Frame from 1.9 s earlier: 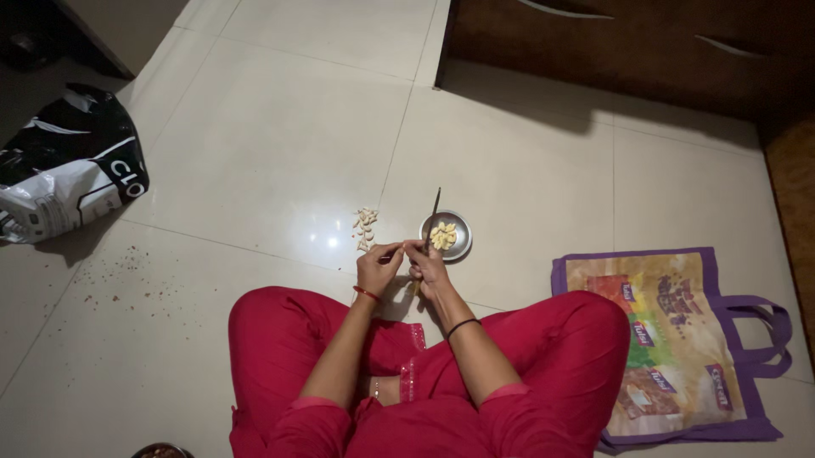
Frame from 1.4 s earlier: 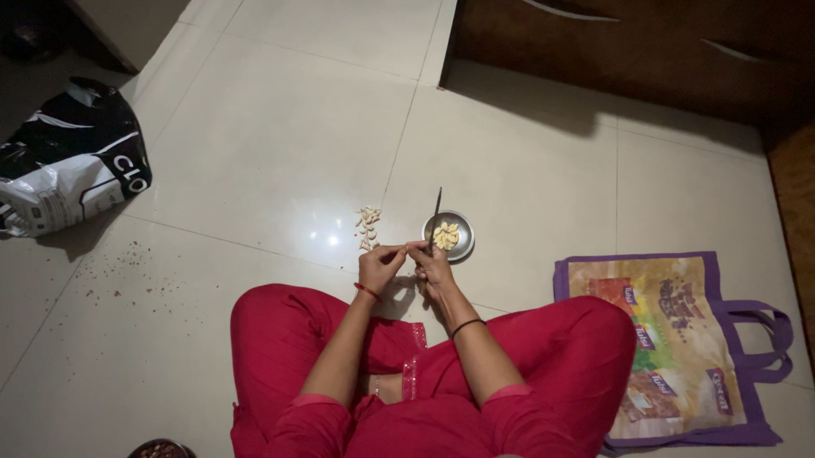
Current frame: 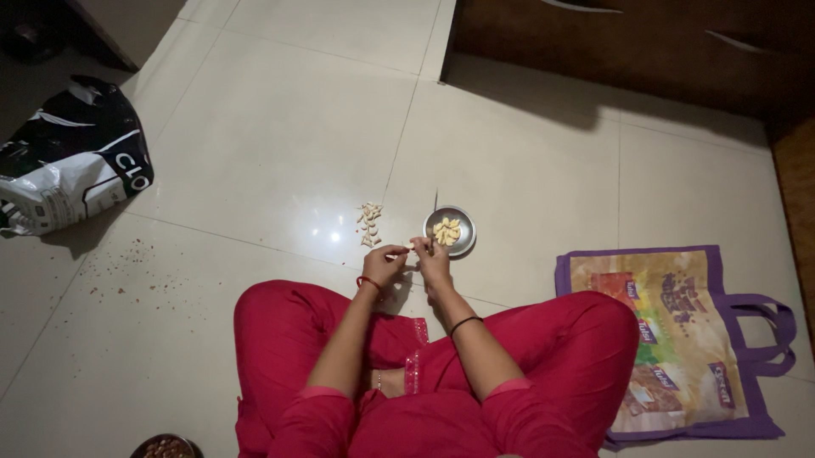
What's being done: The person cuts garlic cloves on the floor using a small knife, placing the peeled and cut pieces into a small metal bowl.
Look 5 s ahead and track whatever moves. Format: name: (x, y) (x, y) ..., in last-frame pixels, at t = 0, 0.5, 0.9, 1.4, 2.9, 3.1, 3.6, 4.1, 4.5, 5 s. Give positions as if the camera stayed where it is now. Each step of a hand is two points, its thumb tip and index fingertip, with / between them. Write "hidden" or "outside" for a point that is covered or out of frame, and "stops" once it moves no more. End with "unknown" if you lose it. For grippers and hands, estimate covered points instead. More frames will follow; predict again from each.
small black-handled knife: (432, 237) (418, 239) (419, 236) (423, 234) (422, 237) (425, 236) (419, 239) stops
garlic clove: (409, 247) (400, 247) (403, 246) (402, 247) (402, 249) (400, 249) (392, 246) (399, 247) stops
left hand: (406, 256)/(406, 249) (397, 246)/(400, 246) (400, 248)/(402, 245) (401, 248)/(402, 241) (396, 246)/(401, 242) (395, 246)/(400, 241) (383, 241)/(386, 238) (392, 245)/(394, 241) (392, 246)/(396, 240) (397, 248)/(400, 238)

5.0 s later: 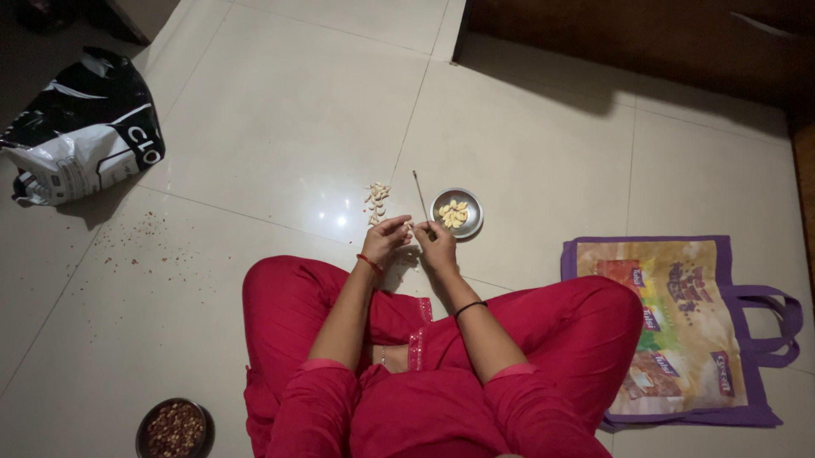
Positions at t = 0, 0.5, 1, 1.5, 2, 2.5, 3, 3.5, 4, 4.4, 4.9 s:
small black-handled knife: (427, 220) (423, 229) (424, 220) (460, 211) (459, 209) (428, 219) (409, 223) stops
garlic clove: (410, 228) (401, 225) (407, 227) (444, 220) (451, 217) hidden hidden hidden hidden hidden hidden
garlic clove: hidden hidden hidden hidden (376, 225) (374, 224) (400, 225) (404, 231) stops
left hand: (406, 228)/(409, 218) (398, 227)/(397, 209) (401, 226)/(401, 211) (405, 236)/(398, 238) (363, 221)/(364, 218) (385, 227)/(384, 223) (398, 224)/(399, 218) (403, 231)/(405, 223) stops
right hand: (416, 229)/(418, 228) (410, 242)/(415, 248) (410, 228)/(408, 229) (443, 218)/(445, 219) (445, 219)/(449, 218) (420, 226)/(428, 222) (410, 230)/(409, 227) (407, 236)/(410, 236) (408, 235)/(413, 240) stops

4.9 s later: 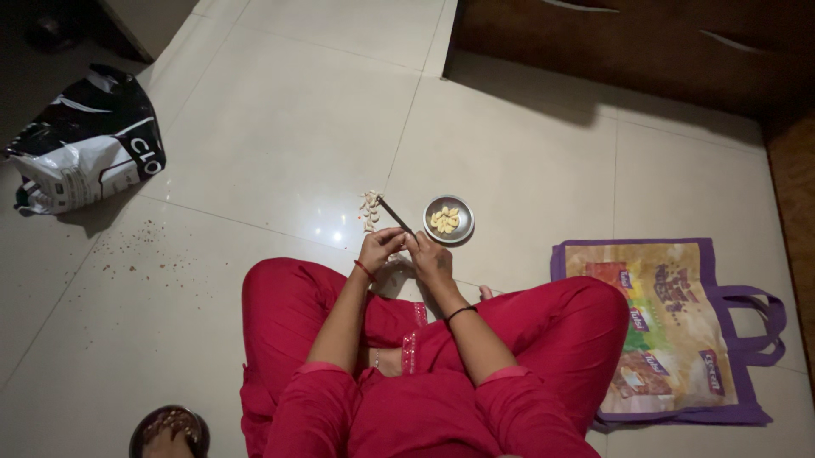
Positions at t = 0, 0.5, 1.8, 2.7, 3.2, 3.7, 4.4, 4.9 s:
small black-handled knife: (407, 229) (398, 237) (417, 224) (420, 222) (419, 221) (427, 219) stops
right hand: (407, 237)/(416, 245) (402, 242)/(413, 249) (408, 230)/(413, 228) stops

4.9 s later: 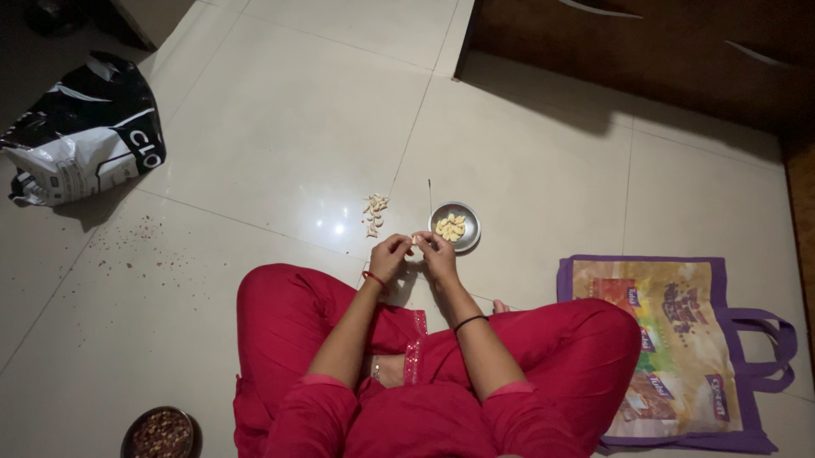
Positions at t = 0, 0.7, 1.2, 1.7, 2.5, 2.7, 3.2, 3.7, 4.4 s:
small black-handled knife: (432, 228) (430, 229) (430, 230) (431, 233) (431, 228) (430, 228) (437, 231) (456, 231) (456, 221)
garlic clove: (414, 240) (412, 242) (411, 242) (412, 243) (413, 240) (413, 240) (412, 242) (436, 233) (445, 226)
left hand: (409, 242)/(411, 244) (409, 245)/(411, 245) (408, 245)/(412, 245) (409, 245)/(412, 245) (412, 242)/(408, 240) (412, 241)/(408, 240) (408, 241)/(404, 240) (405, 257)/(405, 254) (374, 233)/(369, 228)
right hand: (417, 239)/(414, 237) (416, 240)/(413, 240) (415, 240)/(412, 239) (416, 240)/(412, 239) (416, 238)/(417, 235) (418, 240)/(417, 236) (421, 241)/(414, 237) (439, 233)/(436, 229) (445, 233)/(448, 231)

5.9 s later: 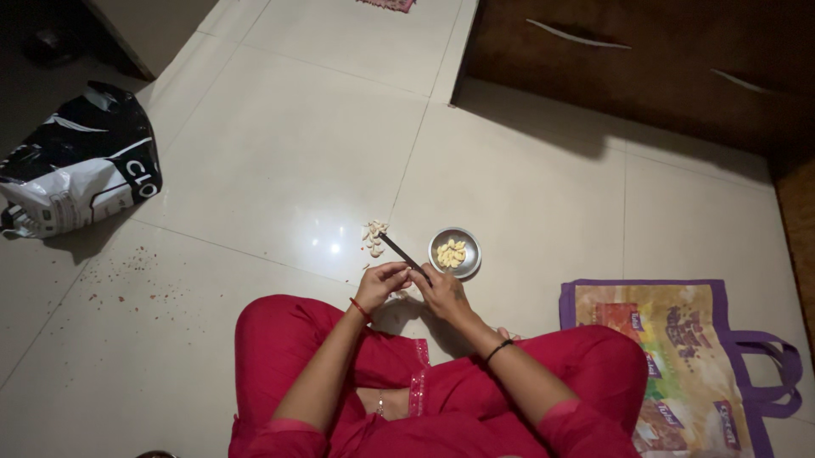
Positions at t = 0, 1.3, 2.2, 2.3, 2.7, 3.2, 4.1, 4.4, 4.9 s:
small black-handled knife: (414, 265) (412, 267) (410, 272) (410, 272) (412, 271) (411, 269) (408, 295) (419, 276) (425, 256)
right hand: (415, 278)/(415, 273) (417, 279)/(415, 275) (415, 279)/(426, 288) (414, 280)/(426, 288) (415, 280)/(427, 288) (416, 278)/(421, 282) (417, 295)/(415, 288) (418, 283)/(419, 275) (418, 275)/(419, 272)

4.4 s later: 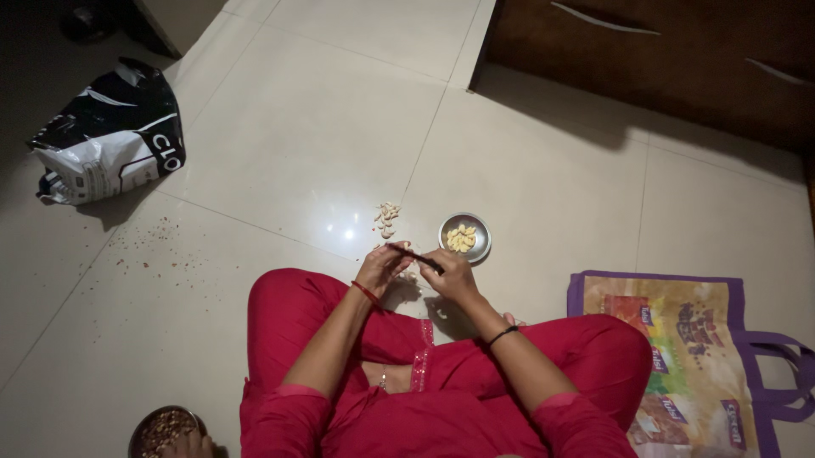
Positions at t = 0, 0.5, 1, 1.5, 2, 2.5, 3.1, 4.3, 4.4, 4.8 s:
small black-handled knife: (423, 260) (430, 240) (431, 240) (430, 241) (431, 240) (433, 242) (429, 242) (436, 237) stops
garlic clove: (407, 248) (417, 257) stops
left hand: (398, 249)/(405, 246) (410, 258)/(414, 251) (410, 258)/(415, 253) (411, 259)/(416, 253) (410, 255)/(414, 250) (405, 251)/(408, 245) (407, 257)/(413, 249) (417, 267)/(420, 254) (418, 268)/(421, 254) (415, 264)/(416, 250)

